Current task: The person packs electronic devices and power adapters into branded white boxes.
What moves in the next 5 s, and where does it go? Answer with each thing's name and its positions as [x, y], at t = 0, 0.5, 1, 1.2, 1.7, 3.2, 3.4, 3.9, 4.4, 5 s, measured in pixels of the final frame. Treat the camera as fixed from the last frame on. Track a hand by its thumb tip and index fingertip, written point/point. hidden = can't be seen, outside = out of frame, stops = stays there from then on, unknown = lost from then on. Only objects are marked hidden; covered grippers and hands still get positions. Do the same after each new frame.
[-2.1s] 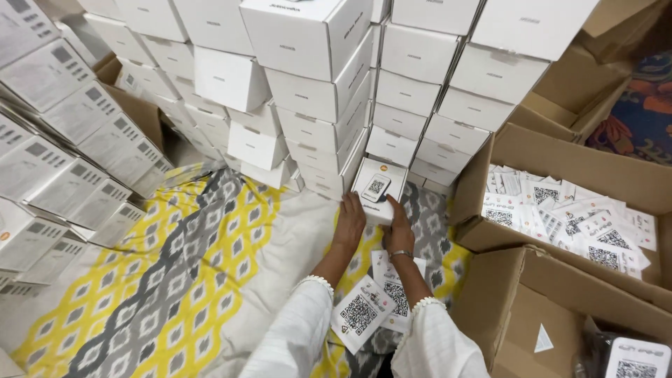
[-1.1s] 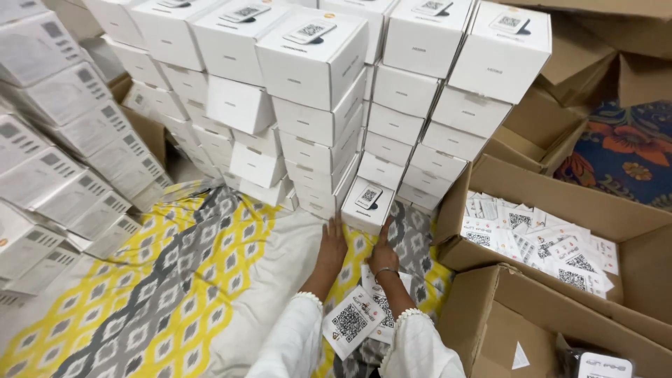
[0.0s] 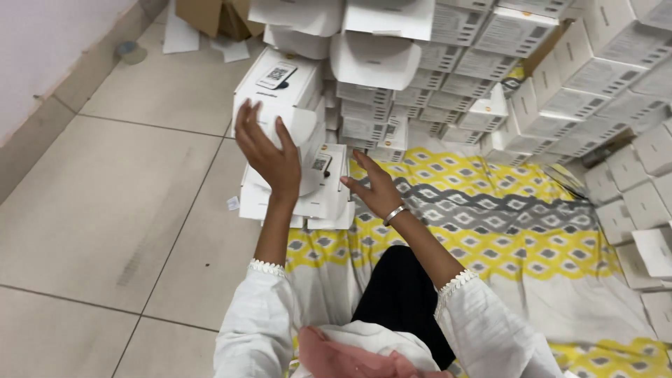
white branded box: [278, 97] [303, 97] [421, 188] [478, 265] [515, 335] [545, 345] [532, 338] [530, 331] stops
left hand: [277, 118]/[258, 102] [305, 140]/[284, 129] [404, 199]/[395, 202] [467, 270]/[448, 264] [473, 324]/[472, 314] [600, 247]/[582, 238] [609, 261]/[586, 231] outside outside outside
right hand: [342, 183]/[355, 152] [353, 123]/[349, 111] [454, 205]/[453, 209] [496, 288]/[502, 297] outside [501, 374]/[518, 358] [498, 373]/[516, 355] outside outside outside

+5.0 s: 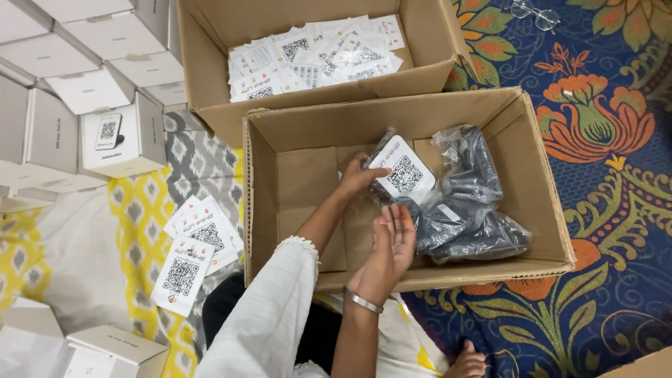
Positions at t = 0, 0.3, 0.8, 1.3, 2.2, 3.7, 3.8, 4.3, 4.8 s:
white branded box: [105, 357] [105, 357] [105, 357] [105, 357] [105, 357] outside outside outside outside
bagged QR code device: [402, 171] [353, 166] [55, 359] outside outside outside outside [82, 377] [83, 373]
left hand: [389, 170]/[376, 160] [331, 173]/[323, 170] outside/[66, 356] outside outside [147, 377]/[160, 352] outside/[153, 365] outside outside
right hand: [380, 221]/[399, 206] [392, 224]/[417, 209] [115, 342]/[137, 280] [147, 361]/[149, 350] [70, 316]/[110, 317] outside/[107, 350] outside/[96, 366] [140, 354]/[132, 324] [139, 356]/[126, 328]

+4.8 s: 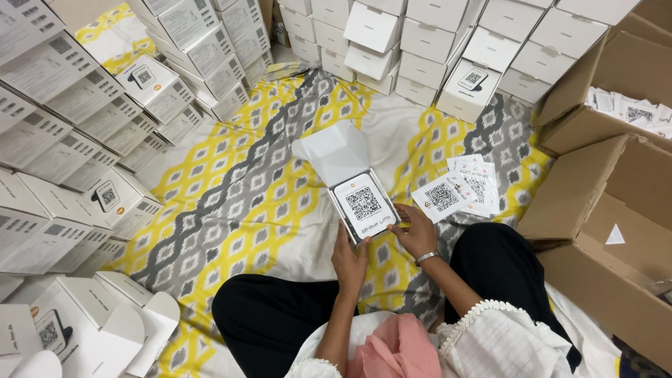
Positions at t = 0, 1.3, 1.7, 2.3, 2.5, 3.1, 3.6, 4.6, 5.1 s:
white branded box: [359, 202] [365, 212] [365, 212] [365, 212] [365, 212] [356, 219] [360, 227] [361, 233] [361, 234]
bagged QR code device: [363, 205] [353, 226] [353, 226] hidden hidden hidden hidden hidden hidden
white QR code card: [441, 196] [443, 195] [446, 188] [381, 219] [366, 227] [364, 225] [368, 249] stops
left hand: [369, 237]/[340, 219] [421, 213]/[415, 191] [435, 204]/[427, 175] [340, 221]/[334, 210] [334, 228]/[329, 218] [298, 183]/[318, 186] [294, 198]/[316, 188] [305, 207]/[317, 201] [311, 204]/[322, 203]
right hand: [388, 225]/[395, 203] [423, 204]/[425, 198] [441, 200]/[441, 197] [383, 218]/[393, 191] [361, 239]/[362, 213] [362, 237]/[361, 214] [369, 244]/[370, 238] [404, 222]/[399, 216] [402, 216]/[395, 216]

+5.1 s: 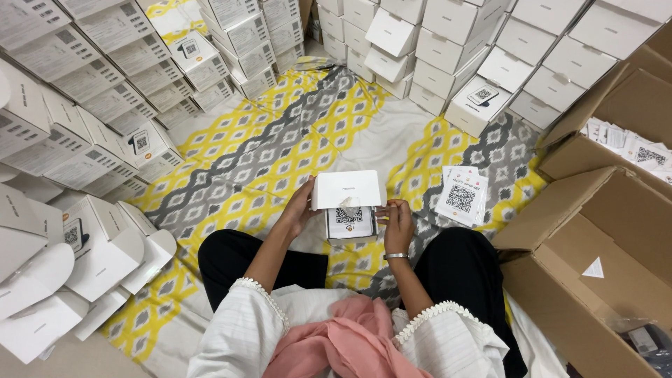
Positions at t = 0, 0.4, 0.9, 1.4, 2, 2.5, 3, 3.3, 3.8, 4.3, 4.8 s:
white branded box: [349, 210] [349, 210] [352, 214] [353, 223] [353, 201] [353, 200] [363, 195] [447, 143] [501, 68] [495, 77] [518, 76]
left hand: [310, 177]/[323, 180] [312, 178]/[321, 181] [330, 200]/[316, 192] [332, 219]/[332, 213] [328, 172]/[340, 184] [340, 199]/[331, 178] [358, 214]/[338, 187] [427, 178]/[426, 129] [473, 88]/[482, 67] [468, 94]/[475, 75] [323, 168]/[309, 141]
right hand: [393, 204]/[387, 203] [395, 202]/[388, 203] [406, 199]/[394, 203] [364, 217]/[380, 208] [377, 175]/[368, 186] [376, 184]/[381, 185] [372, 212]/[392, 180] [436, 179]/[468, 143] [490, 105]/[520, 77] [486, 120]/[521, 89] [349, 167]/[351, 156]

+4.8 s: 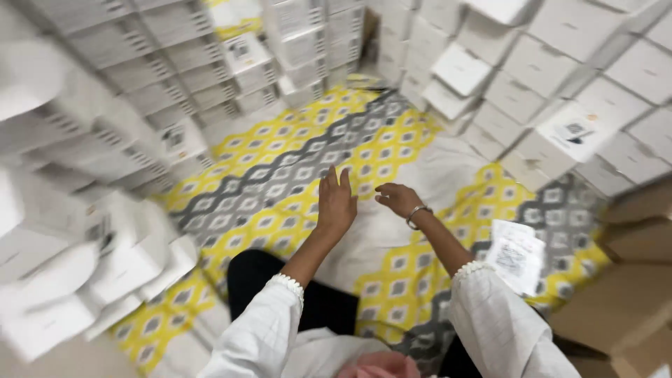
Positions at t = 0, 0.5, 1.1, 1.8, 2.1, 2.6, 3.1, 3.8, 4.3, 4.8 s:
white branded box: [37, 236] [37, 236] [265, 196] [394, 242] [395, 232] [403, 238] [395, 231] [407, 239] stops
left hand: [353, 197]/[344, 168] outside [267, 225]/[235, 212] [387, 284]/[404, 258] [396, 281]/[400, 259] [401, 226]/[390, 226] [346, 87]/[337, 72] [577, 261]/[584, 245] outside outside
right hand: [377, 198]/[381, 187] [107, 226]/[113, 212] [308, 208]/[298, 211] [430, 256]/[420, 257] [442, 266]/[434, 264] [399, 274]/[398, 253] [393, 276]/[396, 247] [659, 313]/[671, 309] outside outside

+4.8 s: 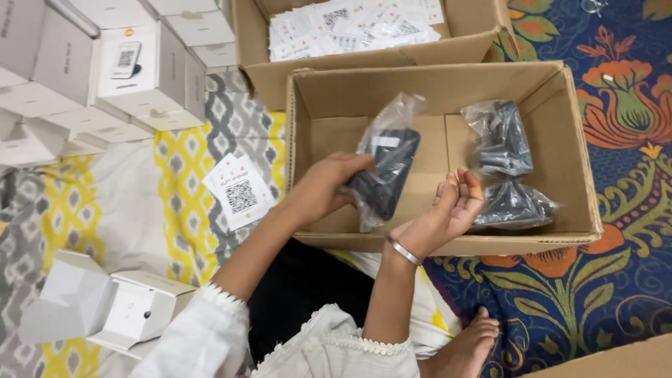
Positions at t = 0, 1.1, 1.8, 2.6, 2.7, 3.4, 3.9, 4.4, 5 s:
white branded box: [139, 313] [139, 313] [139, 313] [139, 313] [139, 313] [139, 313] [128, 306] [115, 312] [102, 324]
bagged QR code device: [384, 168] [120, 376] outside [172, 339] [175, 332] [142, 294] [151, 293] [139, 300] [125, 310]
left hand: [354, 201]/[371, 168] outside/[102, 359] [142, 356]/[131, 337] [128, 345]/[151, 327] [137, 334]/[158, 319] [164, 321]/[113, 315] [191, 305]/[159, 310] [199, 320]/[162, 326] [176, 336]/[130, 339]
right hand: [454, 181]/[465, 172] [118, 345]/[120, 344] [127, 364]/[104, 368] [177, 308]/[171, 303] [179, 307]/[180, 297] [163, 257]/[170, 262] [196, 279]/[181, 261] [181, 299]/[169, 275] [185, 296]/[180, 266]

